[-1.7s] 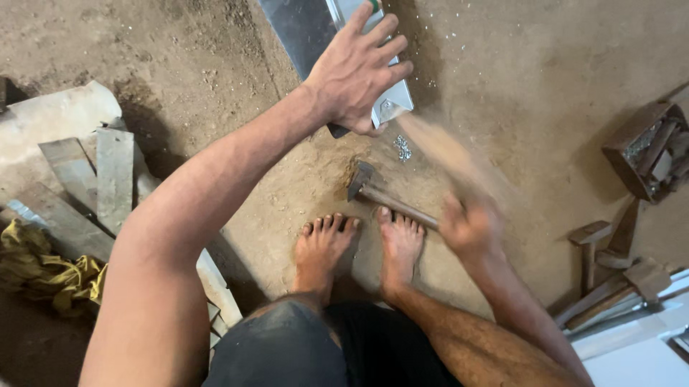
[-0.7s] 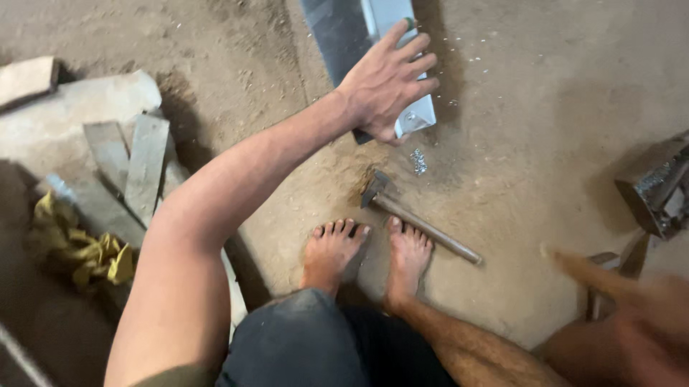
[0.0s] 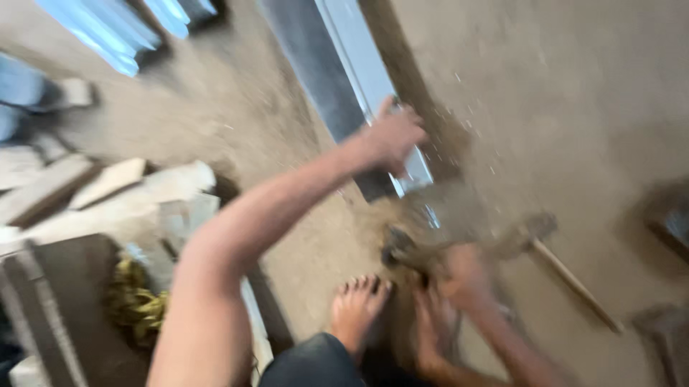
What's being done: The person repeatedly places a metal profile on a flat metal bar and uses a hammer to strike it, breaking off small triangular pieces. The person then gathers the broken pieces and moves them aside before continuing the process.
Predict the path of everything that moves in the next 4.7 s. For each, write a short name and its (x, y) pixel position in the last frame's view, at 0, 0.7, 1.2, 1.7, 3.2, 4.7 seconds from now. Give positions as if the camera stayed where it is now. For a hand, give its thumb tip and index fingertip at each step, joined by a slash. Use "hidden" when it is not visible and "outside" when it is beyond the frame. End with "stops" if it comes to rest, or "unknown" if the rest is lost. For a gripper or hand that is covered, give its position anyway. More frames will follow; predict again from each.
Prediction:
shiny folded metal profile: (371, 86) (338, 76) (347, 107) (351, 101) (65, 5) hidden
hammer with dark head and brown handle: (436, 269) (469, 214) (419, 214) (434, 265) hidden (442, 271)
left hand: (401, 182)/(426, 143) (432, 103)/(382, 112) (440, 105)/(385, 117) (416, 70)/(391, 60) (90, 5)/outside (408, 156)/(409, 139)
right hand: (442, 274)/(449, 257) (451, 219)/(472, 179) (404, 229)/(405, 229) (428, 257)/(428, 222) (294, 65)/outside (461, 215)/(455, 204)

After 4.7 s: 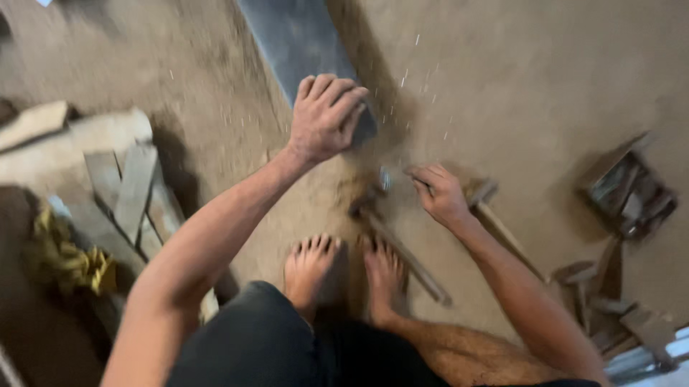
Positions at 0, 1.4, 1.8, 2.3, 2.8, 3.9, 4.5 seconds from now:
handful of small metal pieces: (385, 178) (396, 180) (405, 175) (399, 179) (395, 184) (378, 198) (357, 195)
left hand: (363, 116)/(364, 97) (377, 200)/(372, 196) (375, 198)/(369, 192) (377, 182)/(378, 183) (379, 175)/(393, 180) (372, 182)/(389, 185) (356, 181)/(369, 181)
right hand: (415, 180)/(409, 169) (398, 192)/(395, 176) (403, 190)/(401, 178) (409, 204)/(396, 189) (403, 189)/(399, 181) (392, 201)/(391, 194) (409, 226)/(414, 215)

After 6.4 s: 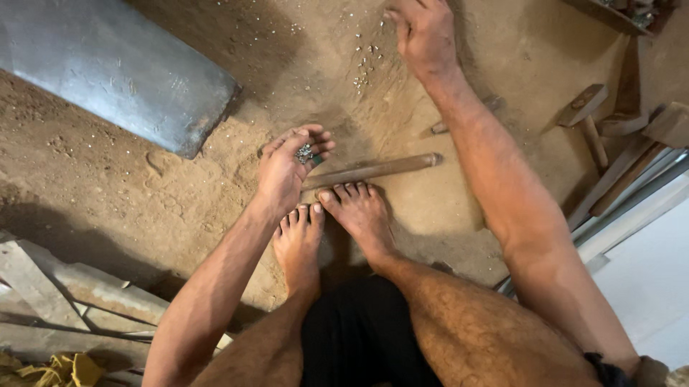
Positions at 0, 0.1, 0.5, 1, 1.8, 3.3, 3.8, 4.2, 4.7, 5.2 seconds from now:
handful of small metal pieces: (305, 154) (306, 151) (304, 150) (311, 140) (317, 45) hidden hidden hidden hidden hidden
left hand: (303, 134)/(318, 130) (304, 132)/(319, 129) (303, 130)/(318, 127) (311, 118)/(326, 117) (340, 40)/(341, 33) unknown

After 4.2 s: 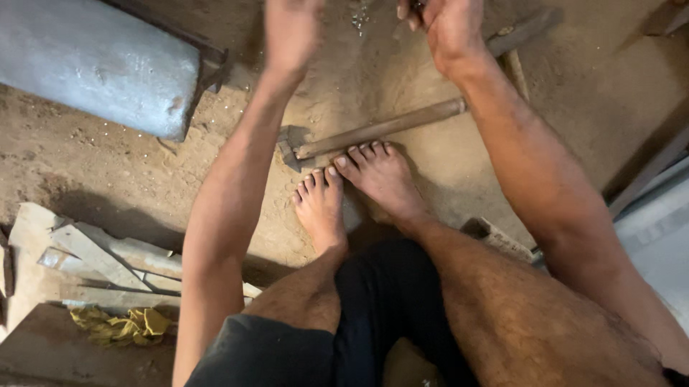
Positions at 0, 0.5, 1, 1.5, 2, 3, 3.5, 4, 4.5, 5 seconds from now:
handful of small metal pieces: hidden hidden hidden (288, 27) (297, 33) (277, 38) (267, 40) (285, 46) (315, 57) (283, 41)
right hand: outside/(409, 3) (381, 10)/(390, 8) (369, 24)/(371, 12) (378, 22)/(382, 6) (392, 7)/outside (372, 40)/(379, 25) (382, 26)/(388, 29) (360, 26)/(363, 19) (353, 37)/(318, 39) (400, 20)/outside

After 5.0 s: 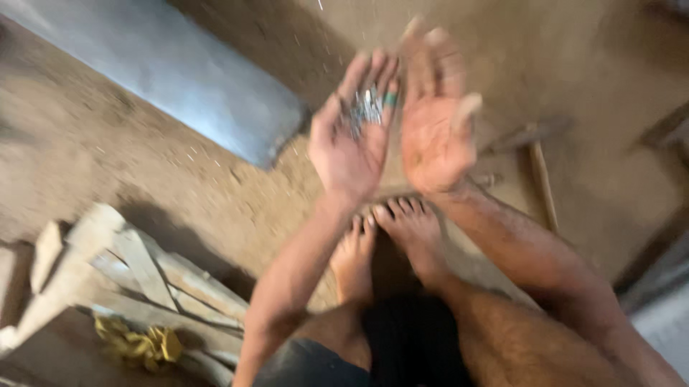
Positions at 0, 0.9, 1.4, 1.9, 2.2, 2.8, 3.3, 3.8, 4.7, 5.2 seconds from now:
hammer with light wooden handle and tapered head: (539, 172) (539, 172) (539, 172) (539, 172) (539, 172) (539, 172) (539, 172) (534, 155) (519, 168) (513, 163)
hammer with dark head and brown handle: (401, 191) (401, 191) (401, 191) (401, 191) (401, 191) (401, 191) (411, 185) (490, 169) (486, 182) (492, 187)
handful of small metal pieces: (365, 109) (347, 71) outside outside stops
left hand: (333, 94)/(367, 54) (261, 141)/(188, 67) (256, 183)/(245, 167) unknown
right hand: (474, 105)/(431, 42) (387, 21)/(339, 7) outside outside (389, 127)/(397, 76) (404, 182)/(396, 140) (385, 197)/(388, 179) (481, 179)/(500, 160) (483, 194)/(519, 164) (501, 171)/(517, 150)

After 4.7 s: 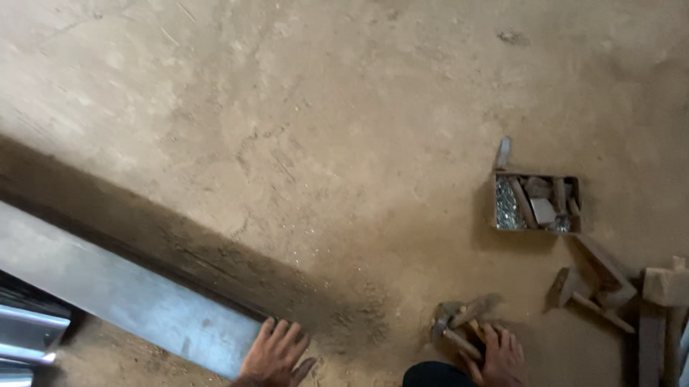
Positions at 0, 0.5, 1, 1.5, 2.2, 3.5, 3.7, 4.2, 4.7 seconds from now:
hammer with light wooden handle and tapered head: (480, 329) (475, 326) (474, 320) (476, 338) (479, 333) (521, 322) stops
hammer with dark head and brown handle: (463, 344) (469, 348) (469, 352) (468, 356) (473, 362) (536, 296) stops
wooden mallet: (669, 296) (669, 296) (669, 296) (669, 296) (669, 296) (669, 296) (672, 300) (567, 225) (567, 225)
rusty steel L-shaped square: (651, 346) (651, 346) (651, 346) (651, 346) (651, 346) (651, 346) (651, 346) (622, 302) outside
left hand: (312, 363)/(305, 335) (313, 358)/(305, 339) (315, 355)/(309, 334) (301, 364)/(298, 337) (300, 372)/(293, 349) (331, 384)/(316, 382) outside outside outside
right hand: (467, 355)/(485, 321) (473, 331)/(478, 308) (466, 311)/(476, 304) (458, 358)/(473, 320) (463, 367)/(477, 322) (632, 328)/outside (637, 312)/(656, 308) (580, 315)/(619, 307) outside

